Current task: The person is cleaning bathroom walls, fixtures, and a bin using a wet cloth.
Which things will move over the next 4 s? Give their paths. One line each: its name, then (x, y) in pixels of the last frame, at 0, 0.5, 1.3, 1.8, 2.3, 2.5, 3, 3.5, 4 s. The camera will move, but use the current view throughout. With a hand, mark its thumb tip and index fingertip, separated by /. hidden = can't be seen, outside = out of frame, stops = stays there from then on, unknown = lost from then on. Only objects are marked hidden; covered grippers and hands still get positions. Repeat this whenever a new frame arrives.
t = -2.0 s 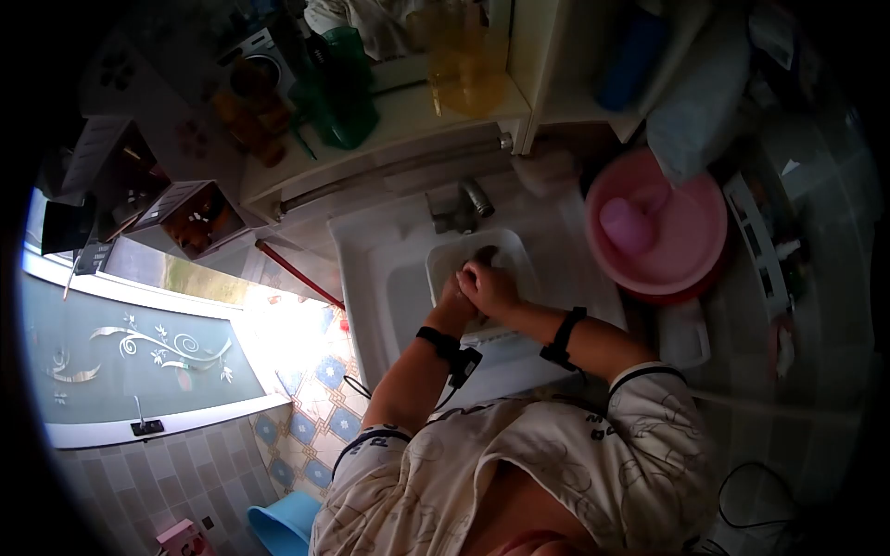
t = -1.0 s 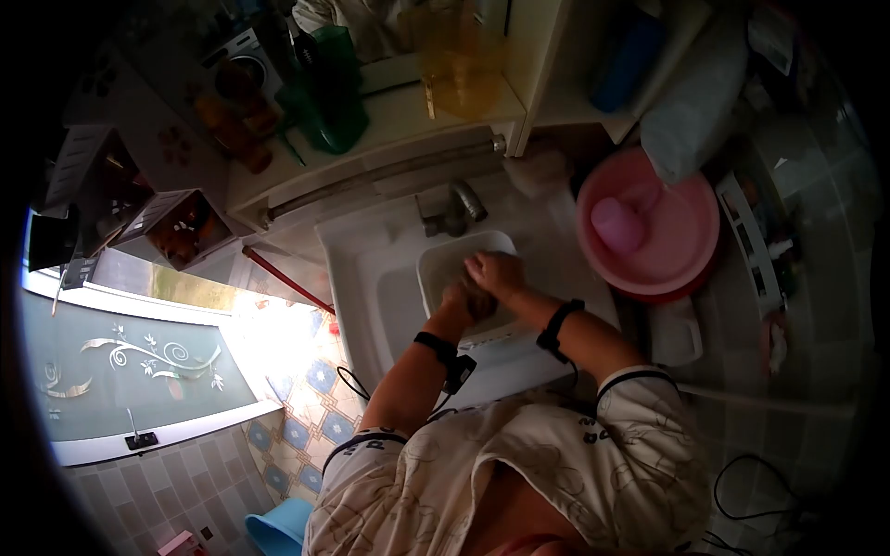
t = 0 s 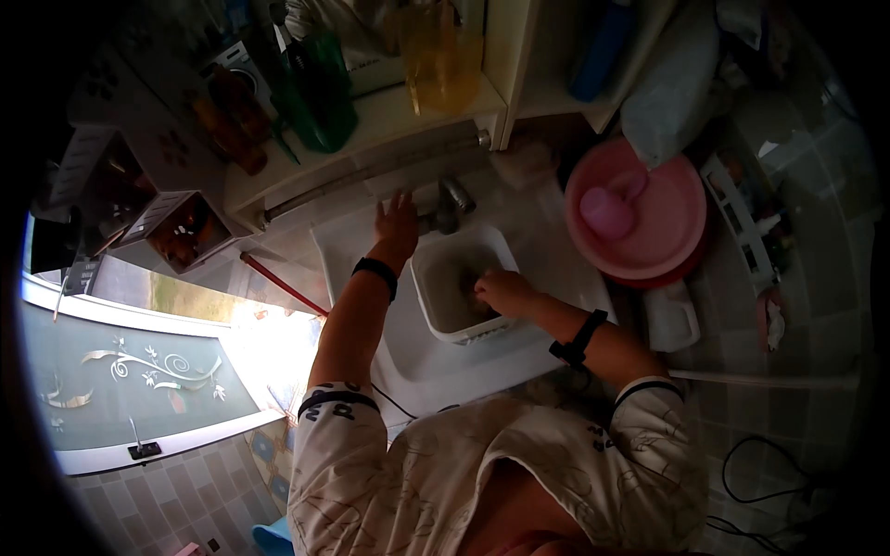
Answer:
brown cloth: (474, 292) (490, 294) (474, 258) (465, 301) (475, 272) (464, 277) (485, 276) (467, 268) (481, 290)
left hand: (410, 219)/(414, 197) (479, 289)/(475, 270) (457, 243)/(454, 231) (464, 293)/(463, 281) (486, 238)/(492, 230) (461, 233)/(467, 230) (475, 266)/(466, 242) (443, 235)/(447, 236) (464, 258)/(481, 265)
right hand: (476, 288)/(479, 286) (487, 249)/(483, 258) (500, 247)/(506, 245) (485, 301)/(485, 299) (495, 282)/(502, 263) (480, 289)/(486, 286) (484, 253)/(483, 238) (489, 259)/(492, 248) (469, 253)/(483, 253)

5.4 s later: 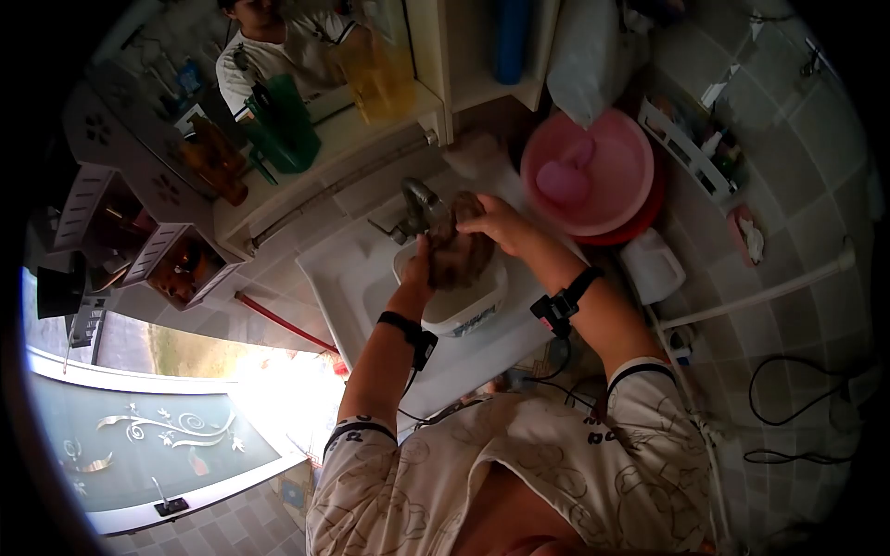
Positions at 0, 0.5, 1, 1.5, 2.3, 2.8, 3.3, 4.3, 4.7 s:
brown cloth: (460, 250) (446, 264) (456, 290) (452, 283) (475, 286) (440, 278) (455, 280) (446, 289) (461, 251)
left hand: (420, 231)/(441, 240) (425, 260)/(417, 249) (448, 306)/(448, 297) (442, 292)/(440, 284) (454, 264)/(453, 258) (440, 269)/(441, 265) (437, 242)/(440, 257) (423, 250)/(428, 264) (428, 245)/(429, 243)
right hand: (458, 216)/(454, 204) (460, 265)/(451, 245) (466, 299)/(452, 293) (458, 263)/(453, 257) (495, 271)/(492, 268) (460, 272)/(455, 271) (453, 255)/(453, 251) (449, 283)/(444, 282) (479, 214)/(460, 191)

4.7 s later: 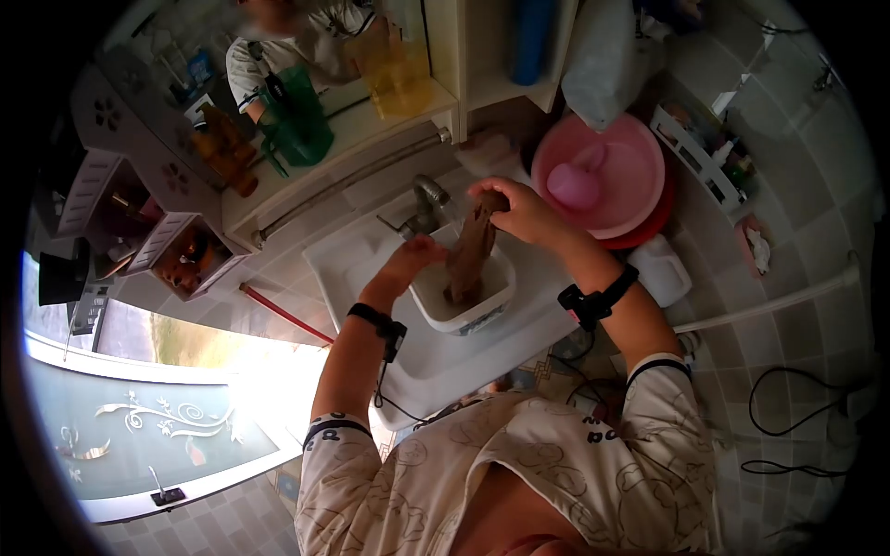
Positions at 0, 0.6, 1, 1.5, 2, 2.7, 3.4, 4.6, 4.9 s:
brown cloth: (471, 250) (449, 286) (470, 250) (463, 273) (459, 265) (415, 267) (383, 291) (377, 299) (374, 300)
left hand: (437, 243)/(438, 241) (451, 272)/(435, 253) (451, 236)/(467, 254) (446, 222)/(475, 237) (446, 217)/(457, 220) (386, 225)/(391, 232) (376, 246)/(360, 248) (372, 249)/(375, 248) (353, 260)/(356, 261)
right hand: (491, 214)/(473, 190) (465, 293)/(464, 287) (483, 210)/(480, 191) (473, 240)/(463, 226) (480, 224)/(444, 236) (442, 226)/(398, 247) (375, 309)/(377, 298) (365, 315)/(371, 313) (368, 311)/(379, 299)

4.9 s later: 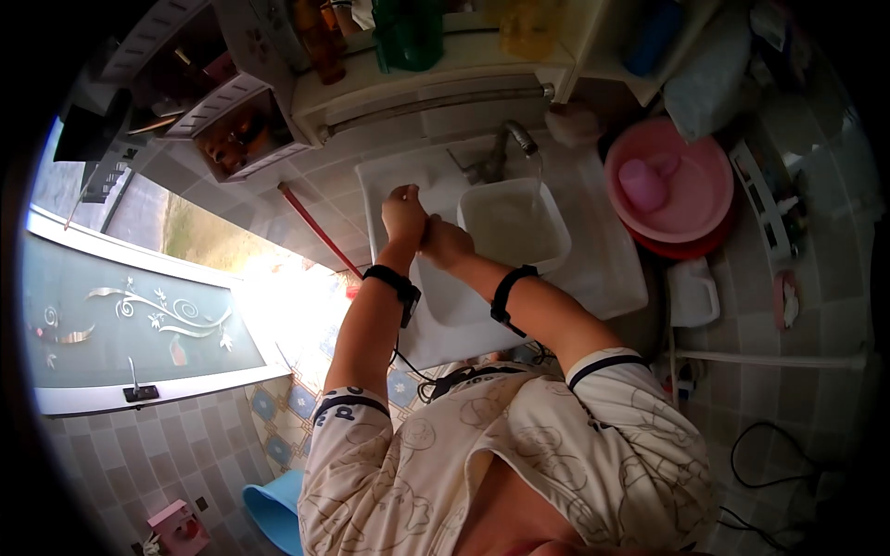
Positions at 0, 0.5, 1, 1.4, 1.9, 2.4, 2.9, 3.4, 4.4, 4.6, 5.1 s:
brown cloth: (426, 231) (448, 284) (458, 281) (454, 262) (443, 246) (473, 205) (489, 203) (480, 264) (472, 293) (463, 273) (486, 270)
white plastic bin: (513, 232) (513, 232) (516, 231) (507, 252) (486, 254) (484, 243) (487, 239) (529, 250) (538, 245) (524, 234) (508, 241)
left hand: (415, 185)/(416, 187) (475, 233)/(462, 247) (485, 240)/(478, 248) (489, 214)/(478, 229) (481, 198)/(466, 219) (512, 159)/(501, 177) (526, 148)/(515, 162) (512, 199)/(502, 227) (493, 233)/(490, 246) (478, 210)/(480, 226) (505, 198)/(505, 209)
right hand: (417, 240)/(431, 232) (503, 243)/(514, 219) (557, 243)/(555, 233) (546, 262)/(535, 267) (526, 262)/(520, 273) (511, 260)/(502, 269) (497, 262)/(485, 266) (572, 247)/(562, 257) (595, 258)/(586, 250) (580, 249)/(568, 247) (523, 247)/(513, 236)

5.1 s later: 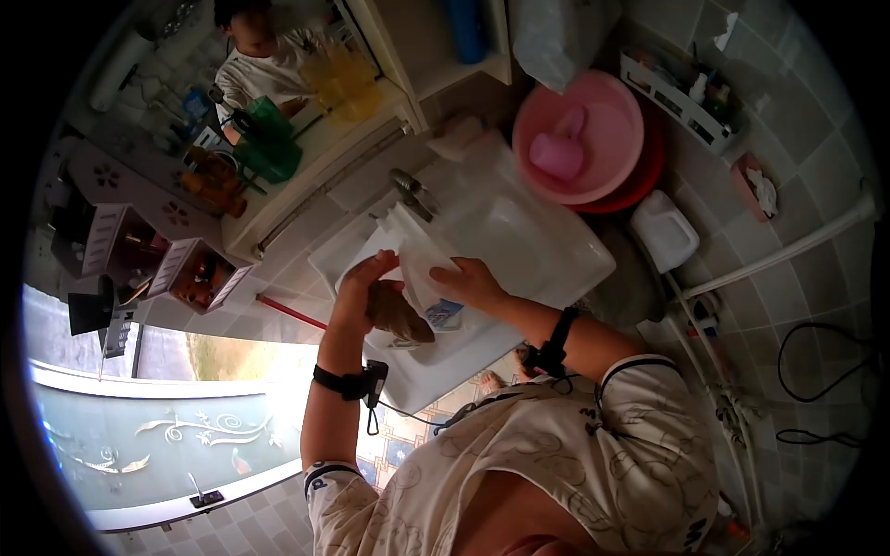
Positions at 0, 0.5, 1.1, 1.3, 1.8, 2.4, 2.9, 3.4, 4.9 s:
brown cloth: (396, 313) (382, 338) (383, 354) (384, 335) (410, 336) (373, 345) (321, 405) (319, 407) (361, 392)
white plastic bin: (416, 278) (380, 302) (469, 245) (458, 247) (445, 258) (399, 296) (382, 306) (407, 292) (355, 298)
left hand: (382, 249)/(395, 255) (373, 271)/(377, 267) (369, 295)/(375, 293) (373, 278)/(379, 281) (411, 281)/(417, 290) (352, 280)/(356, 264) (267, 362)/(275, 324) (275, 365)/(282, 348) (324, 361)/(330, 354)
right hand: (431, 278)/(431, 268) (429, 259)/(412, 268) (467, 292)/(465, 282) (497, 285)/(495, 284) (512, 259)/(504, 254) (443, 263)/(444, 272) (448, 245)/(428, 252) (477, 244)/(456, 249) (428, 246)/(412, 270)

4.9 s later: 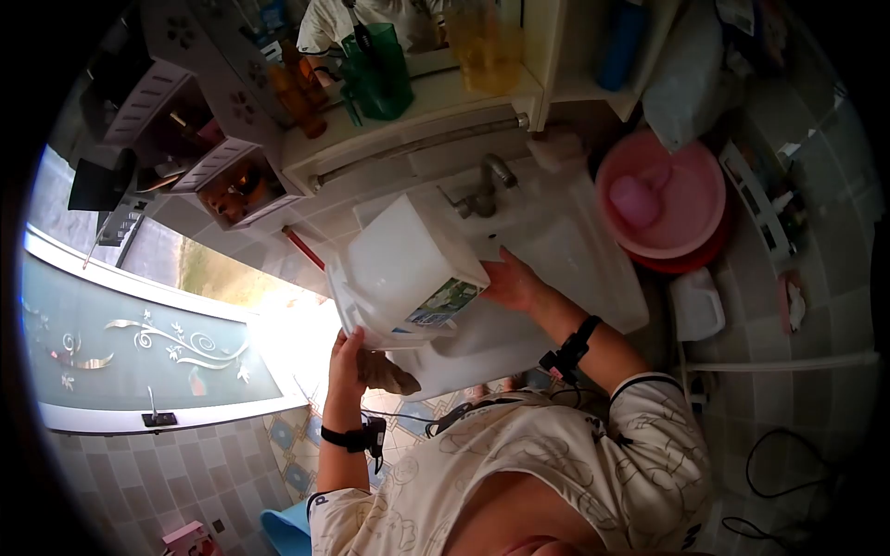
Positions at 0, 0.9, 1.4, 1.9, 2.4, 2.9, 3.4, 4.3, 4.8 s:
brown cloth: (385, 373) (349, 407) (352, 380) (466, 288) (390, 362) (257, 457) (286, 505) outside outside
white plastic bin: (407, 272) (330, 312) (319, 295) (299, 425) (338, 517) (338, 550) outside outside outside
left hand: (356, 329)/(362, 322) (299, 379)/(311, 366) (304, 354)/(323, 333) (297, 468)/(293, 454) (331, 547)/(327, 539) outside outside outside outside
right hand: (495, 245)/(470, 261) (446, 233)/(450, 230) (371, 379)/(358, 357) (484, 280)/(494, 268) (367, 367)/(348, 357) (266, 467)/(278, 455) (242, 498)/(252, 482) outside outside

